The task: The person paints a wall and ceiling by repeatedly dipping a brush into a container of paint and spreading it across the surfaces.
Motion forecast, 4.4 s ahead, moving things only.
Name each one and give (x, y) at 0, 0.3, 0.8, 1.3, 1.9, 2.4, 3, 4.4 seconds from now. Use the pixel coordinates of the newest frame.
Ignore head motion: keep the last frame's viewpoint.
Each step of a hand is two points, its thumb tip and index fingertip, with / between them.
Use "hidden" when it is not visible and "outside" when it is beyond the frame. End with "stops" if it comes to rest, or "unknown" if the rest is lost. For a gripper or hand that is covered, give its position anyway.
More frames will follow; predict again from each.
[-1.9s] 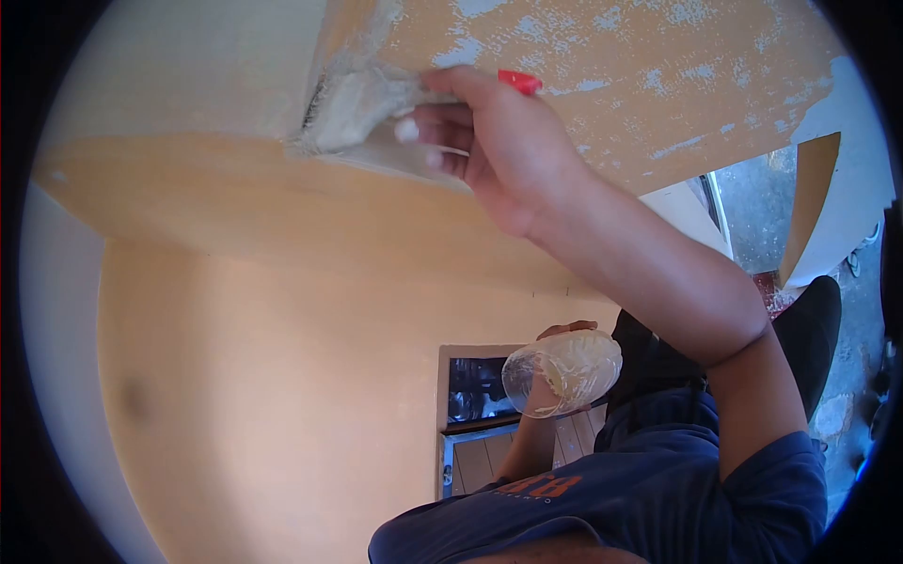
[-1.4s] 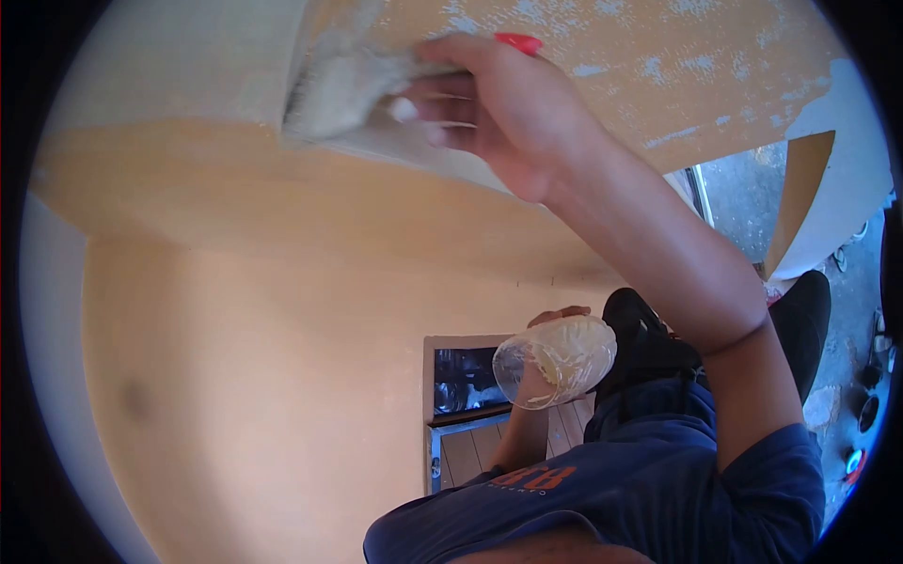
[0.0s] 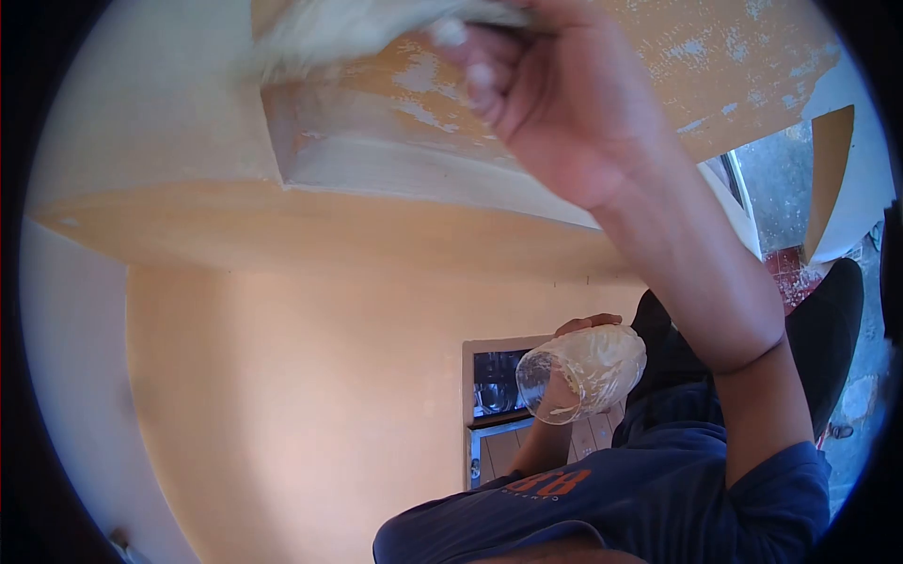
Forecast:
wide paintbrush with red-tipped handle: (395, 14) (586, 41) (682, 281) (781, 333) (740, 305) (730, 282) (724, 285) (291, 200)
clear plastic paint cup: (581, 374) (582, 370) (544, 403) (563, 373) (567, 374) (552, 373) (562, 381) (436, 425)
left hand: (579, 346)/(593, 325) (595, 393)/(595, 325) (559, 457)/(551, 365) (560, 359)/(576, 317) (545, 340)/(585, 307) (539, 343)/(558, 307) (539, 328)/(569, 310) (425, 434)/(439, 371)
right hand: outside (690, 41)/(652, 46) (767, 330)/(740, 283) (815, 370)/(804, 330) (785, 329)/(760, 292) (779, 314)/(752, 278) (763, 333)/(738, 288) (298, 203)/(286, 183)

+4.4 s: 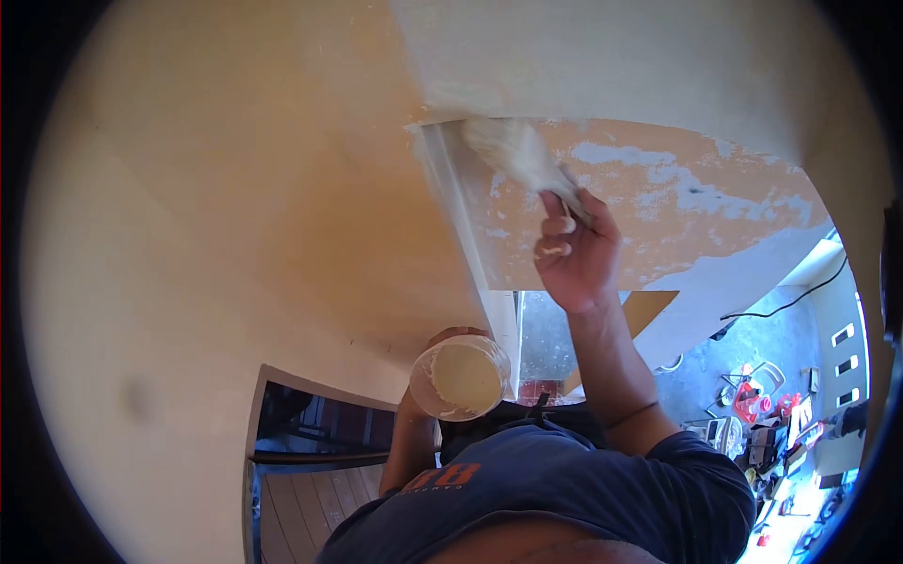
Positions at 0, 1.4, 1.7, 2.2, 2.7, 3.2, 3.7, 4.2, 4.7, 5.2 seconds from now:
wide paintbrush with red-tipped handle: (536, 166) (554, 341) (548, 345) (558, 362) (584, 368) (585, 359) (568, 354) (585, 354) (603, 360) (613, 357)
clear plastic paint cup: (460, 376) (507, 339) (520, 346) (539, 370) (554, 372) (554, 366) (549, 365) (554, 362) stops
left hand: (458, 382)/(469, 330) (515, 367)/(488, 307) (523, 374)/(502, 313) (534, 398)/(528, 337) (550, 399)/(546, 342) (552, 392)/(546, 335) (550, 391)/(543, 334) (552, 388)/(544, 332) (555, 390)/(545, 329) (559, 389)/(551, 327)
right hand: (589, 194)/(565, 169) (590, 353)/(575, 335) (570, 356)/(553, 341) (574, 374)/(558, 360) (593, 377)/(588, 361) (593, 365)/(594, 354) (570, 358)/(574, 350) (588, 355)/(590, 347) (612, 364)/(614, 350) (633, 370)/(634, 349)

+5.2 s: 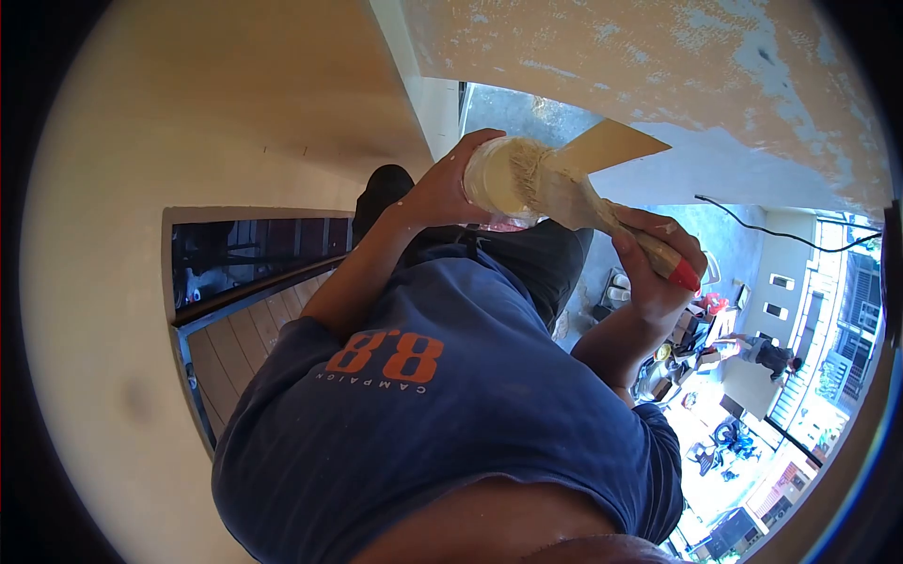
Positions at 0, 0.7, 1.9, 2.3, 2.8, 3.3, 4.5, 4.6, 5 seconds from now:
wide paintbrush with red-tipped handle: (593, 209) (617, 209) (603, 203) (597, 209) (596, 213) (585, 198) (547, 209) (544, 214) (553, 211)
clear plastic paint cup: (505, 180) (501, 174) (487, 173) (471, 173) (479, 172) (488, 174) (459, 196) (461, 196) (465, 186)
left hand: (501, 223)/(502, 135) (506, 223)/(498, 135) (498, 223)/(485, 140) (486, 214)/(478, 148) (492, 216)/(478, 134) (493, 218)/(477, 132) (478, 233)/(471, 169) (483, 234)/(477, 169) (489, 230)/(481, 160)
right hand: (617, 238)/(627, 210) (632, 245)/(644, 222) (619, 229)/(616, 206) (619, 234)/(615, 212) (617, 250)/(619, 232) (623, 249)/(617, 227) (572, 229)/(568, 222) (569, 231)/(564, 224) (581, 232)/(573, 219)

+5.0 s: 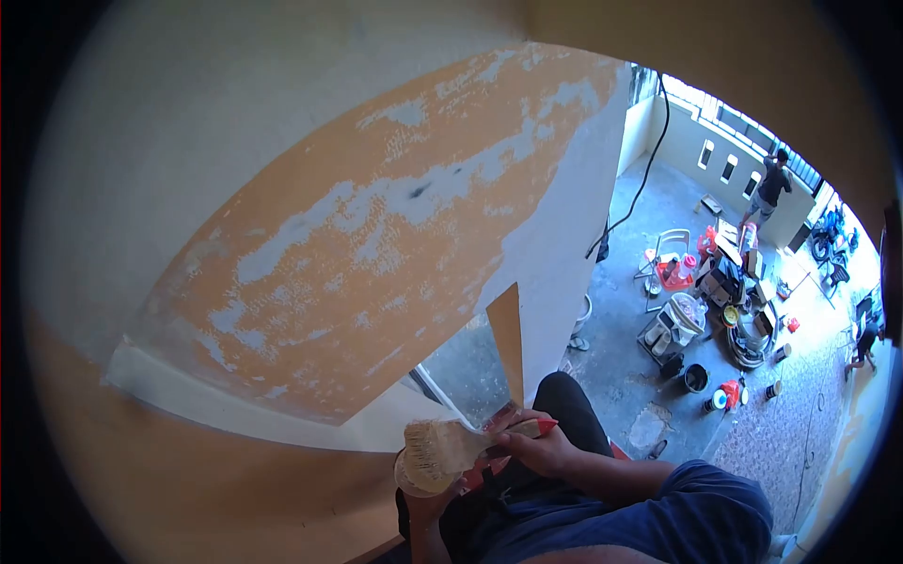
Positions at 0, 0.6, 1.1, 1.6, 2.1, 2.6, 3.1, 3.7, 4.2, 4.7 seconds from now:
wide paintbrush with red-tipped handle: (473, 444) (470, 443) (453, 442) (454, 446) (455, 434) (459, 429) (457, 431) (461, 432) (457, 434) (458, 443)
left hand: (467, 482)/(420, 447) (462, 481)/(414, 449) (448, 480)/(404, 449) (449, 486)/(398, 455) (453, 489)/(393, 451) (455, 490)/(390, 451) (455, 488)/(387, 451) stops
right hand: (502, 435)/(493, 431) (497, 430)/(487, 430) (482, 429)/(477, 426) (483, 428)/(477, 426) (495, 417)/(486, 414) (496, 418)/(477, 412) (501, 422)/(483, 417) (495, 425)/(484, 418) (491, 428)/(480, 422) (490, 451)/(488, 440)

